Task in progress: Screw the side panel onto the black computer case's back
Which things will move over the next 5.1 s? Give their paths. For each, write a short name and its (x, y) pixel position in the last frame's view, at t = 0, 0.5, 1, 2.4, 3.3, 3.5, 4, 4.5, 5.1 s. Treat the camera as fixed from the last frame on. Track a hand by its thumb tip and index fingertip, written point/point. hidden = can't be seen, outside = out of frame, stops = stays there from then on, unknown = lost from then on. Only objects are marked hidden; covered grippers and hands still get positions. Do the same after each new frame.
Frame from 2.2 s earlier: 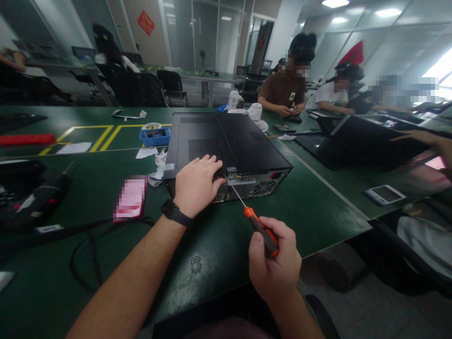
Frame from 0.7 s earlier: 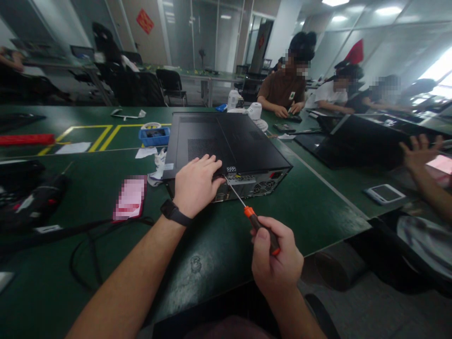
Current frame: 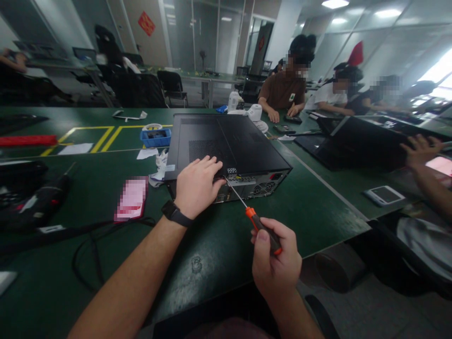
orange and black screwdriver: (252, 216) (258, 220) (258, 222) (254, 217) stops
left hand: (222, 180)/(222, 165) (222, 180)/(225, 175) stops
right hand: (260, 232)/(262, 220) (266, 238)/(268, 227) (269, 239)/(270, 229) (262, 232)/(264, 221) (260, 229)/(265, 220) (261, 228)/(264, 224) (255, 229)/(262, 222) (261, 225)/(265, 227) (261, 225)/(262, 234)

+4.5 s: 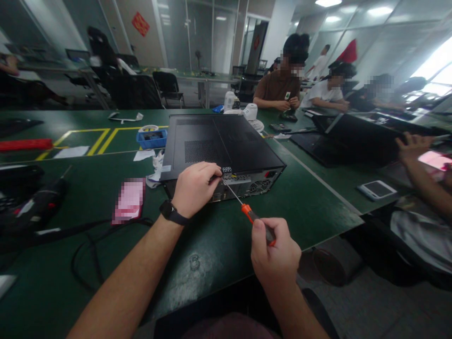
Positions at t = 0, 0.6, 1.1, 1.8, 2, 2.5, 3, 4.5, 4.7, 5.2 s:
orange and black screwdriver: (249, 212) (248, 213) (247, 214) (248, 213) (248, 213) (250, 213) (247, 213) (263, 221) (256, 230) (243, 240)
left hand: (218, 177)/(221, 176) (218, 177)/(221, 177) (218, 177)/(221, 177) (220, 177)/(222, 177) (220, 177)/(222, 178) (221, 176)/(223, 178) (221, 176)/(222, 178) (221, 200)/(224, 202) (215, 224)/(218, 225) (208, 248)/(210, 245)
right hand: (255, 220)/(259, 223) (255, 221)/(257, 230) (251, 224)/(256, 224) (255, 221)/(256, 227) (257, 223)/(256, 228) (259, 223)/(258, 226) (255, 224)/(255, 226) (274, 228)/(271, 226) (267, 233)/(263, 229) (256, 241)/(252, 238)

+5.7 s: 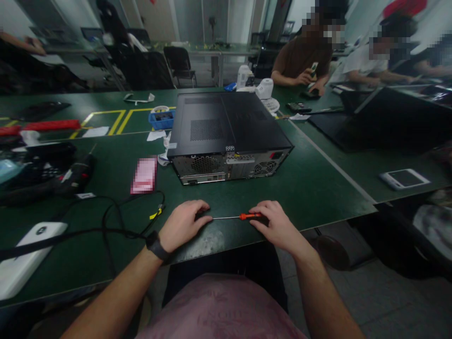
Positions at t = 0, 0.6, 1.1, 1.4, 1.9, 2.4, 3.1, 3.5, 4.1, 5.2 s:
black computer case: (227, 137) (227, 137) (226, 136) (228, 137) (236, 146) (271, 146) (320, 136) (315, 136) (324, 133) (324, 135)
black side panel: (225, 121) (225, 121) (224, 120) (227, 121) (235, 129) (271, 127) (321, 119) (316, 120) (324, 117) (324, 120)
left hand: (211, 216)/(209, 211) (186, 157)/(170, 147) (177, 146)/(181, 149) (177, 147)/(181, 148) (182, 157)/(184, 155) (221, 151)/(220, 153) (283, 137)/(280, 145) unknown
right hand: (252, 220)/(249, 214) (291, 155)/(300, 150) (283, 136)/(280, 140) unknown

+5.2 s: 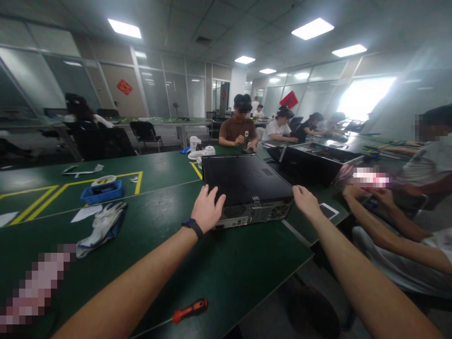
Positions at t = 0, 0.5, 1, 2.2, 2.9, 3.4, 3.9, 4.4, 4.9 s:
black computer case: (246, 190) (239, 193) (222, 200) (152, 221) (153, 220) (153, 221) (152, 220) stops
black side panel: (244, 178) (237, 181) (221, 185) (152, 203) stops
right hand: (294, 187)/(292, 187) (288, 198)/(284, 203) (274, 208)/(270, 214) (217, 211)/(217, 216) (218, 212)/(217, 215) (218, 212)/(217, 215) (218, 212)/(218, 217) (219, 212)/(218, 218) (219, 210)/(218, 213)

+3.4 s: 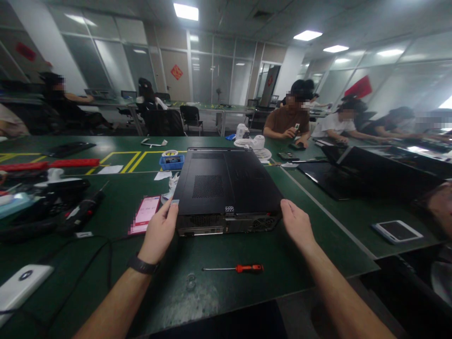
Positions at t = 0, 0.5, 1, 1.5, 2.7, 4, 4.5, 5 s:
left hand: (177, 202)/(179, 194) (178, 202)/(180, 194) (178, 202)/(179, 196) (178, 200)/(180, 197) (185, 202)/(173, 190) (191, 204)/(178, 189) (192, 204)/(178, 189) (185, 199)/(182, 188)
right hand: (283, 200)/(276, 203) (283, 200)/(277, 205) (284, 200)/(276, 206) (283, 198)/(276, 201) (276, 198)/(283, 191) (263, 201)/(280, 192) (264, 201)/(280, 193) (275, 197)/(275, 197)

